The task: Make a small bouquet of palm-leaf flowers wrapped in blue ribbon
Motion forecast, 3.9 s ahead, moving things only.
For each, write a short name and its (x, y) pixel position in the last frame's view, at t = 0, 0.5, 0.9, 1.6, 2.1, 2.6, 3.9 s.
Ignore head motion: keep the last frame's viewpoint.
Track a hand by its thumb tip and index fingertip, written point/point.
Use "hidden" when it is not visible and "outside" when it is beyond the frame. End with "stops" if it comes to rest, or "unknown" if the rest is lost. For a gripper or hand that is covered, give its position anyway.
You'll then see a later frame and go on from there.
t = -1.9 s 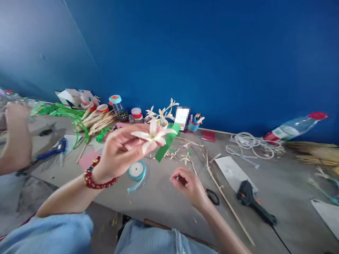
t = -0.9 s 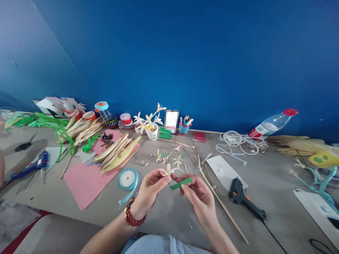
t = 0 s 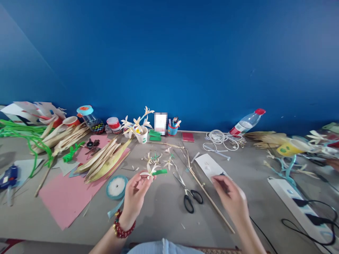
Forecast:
cream palm-leaf flower with green ribbon: (151, 173) (150, 174) (154, 174) (155, 177) (155, 176) (157, 177) (163, 186)
black hot glue gun: (226, 190) (226, 188) (228, 190) (241, 180) (200, 195) hidden (178, 182)
left hand: (150, 178)/(152, 178) (150, 177)/(152, 178) (153, 179)/(154, 181) (154, 182)/(155, 184) (156, 179)/(156, 183) (158, 180)/(158, 185) (163, 187)/(164, 192)
right hand: (212, 180)/(212, 182) (230, 193)/(232, 186) (233, 197)/(230, 189) (243, 189)/(243, 183) (205, 205)/(193, 200) unknown

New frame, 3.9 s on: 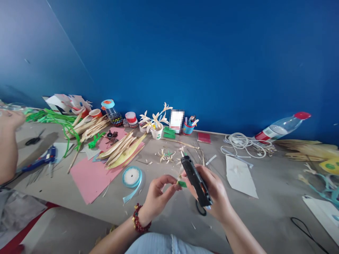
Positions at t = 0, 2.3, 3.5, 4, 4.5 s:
cream palm-leaf flower with green ribbon: (178, 183) (178, 172) stops
black hot glue gun: (196, 181) (200, 201) (198, 202) (197, 201) hidden
left hand: (178, 184)/(178, 189) (176, 180)/(176, 181) stops
right hand: (188, 179)/(186, 178) (190, 201)/(192, 208) (190, 202)/(193, 210) (189, 202)/(193, 212) unknown

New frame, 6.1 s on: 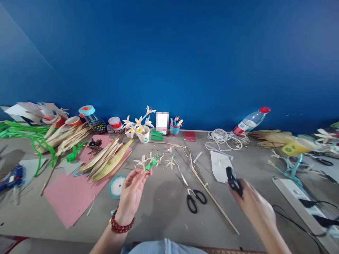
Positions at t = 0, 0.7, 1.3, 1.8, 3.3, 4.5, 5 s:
cream palm-leaf flower with green ribbon: (145, 164) (171, 175) stops
black hot glue gun: (234, 181) (229, 190) stops
left hand: (145, 172)/(145, 172) (168, 184)/(169, 188) (169, 186)/(169, 191) (167, 185)/(168, 190) (170, 187)/(169, 189) (168, 185)/(170, 189) (167, 185)/(171, 189)
right hand: (233, 186)/(237, 187) (183, 182)/(179, 180) (181, 186)/(179, 184) (178, 183)/(181, 182) (172, 180)/(175, 187) (175, 183)/(175, 186) (174, 183)/(175, 185)

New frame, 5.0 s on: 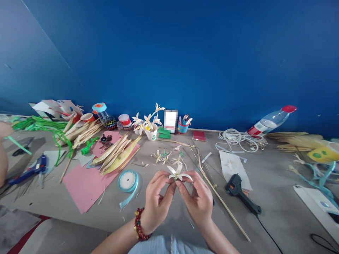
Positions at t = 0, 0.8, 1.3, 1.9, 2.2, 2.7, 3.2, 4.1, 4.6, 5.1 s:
cream palm-leaf flower with green ribbon: (177, 175) (178, 175) (180, 176) (181, 176) (183, 177) (183, 177) (182, 177) (178, 178) (173, 176) (169, 175)
left hand: (173, 183)/(177, 187) (171, 184)/(177, 188) (172, 184)/(179, 185) (174, 184)/(179, 188) (174, 184)/(181, 188) (175, 185)/(179, 191) (175, 184)/(178, 191) (173, 181)/(179, 182) (173, 182)/(176, 185) (168, 178)/(168, 184)
right hand: (181, 181)/(181, 183) (180, 182)/(179, 183) (180, 183)/(178, 182) (181, 183)/(180, 185) (181, 183)/(180, 183) (182, 183)/(182, 184) (182, 183)/(181, 183) (187, 186)/(181, 185) (186, 189)/(179, 187) (180, 191)/(181, 186)

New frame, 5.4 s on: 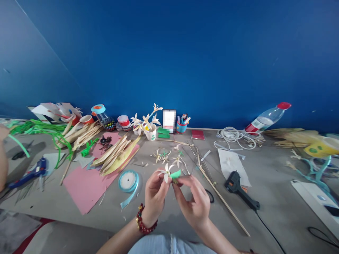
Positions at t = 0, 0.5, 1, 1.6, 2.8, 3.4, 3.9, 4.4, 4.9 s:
cream palm-leaf flower with green ribbon: (168, 174) (168, 173) (169, 173) (171, 176) (172, 177) (169, 177) (170, 179) (169, 181) (169, 183)
left hand: (168, 177)/(170, 184) (169, 177)/(167, 178) (170, 177)/(168, 180) (171, 180)/(170, 183) (172, 181)/(168, 179) (170, 181)/(167, 182) (170, 182)/(168, 183) (171, 185)/(168, 183) (171, 185)/(166, 187)

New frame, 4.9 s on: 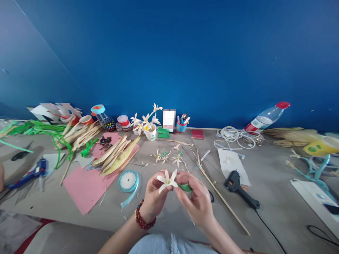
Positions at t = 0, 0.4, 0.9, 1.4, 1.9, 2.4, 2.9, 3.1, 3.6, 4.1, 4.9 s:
left hand: (172, 185)/(167, 187) (171, 186)/(166, 186) (171, 186)/(166, 186) (170, 183)/(167, 177) (170, 183)/(167, 185) (170, 181)/(168, 182) (172, 181)/(170, 175) (172, 183)/(169, 179) (170, 182)/(168, 180) (172, 181)/(169, 181) (170, 182)/(169, 174)

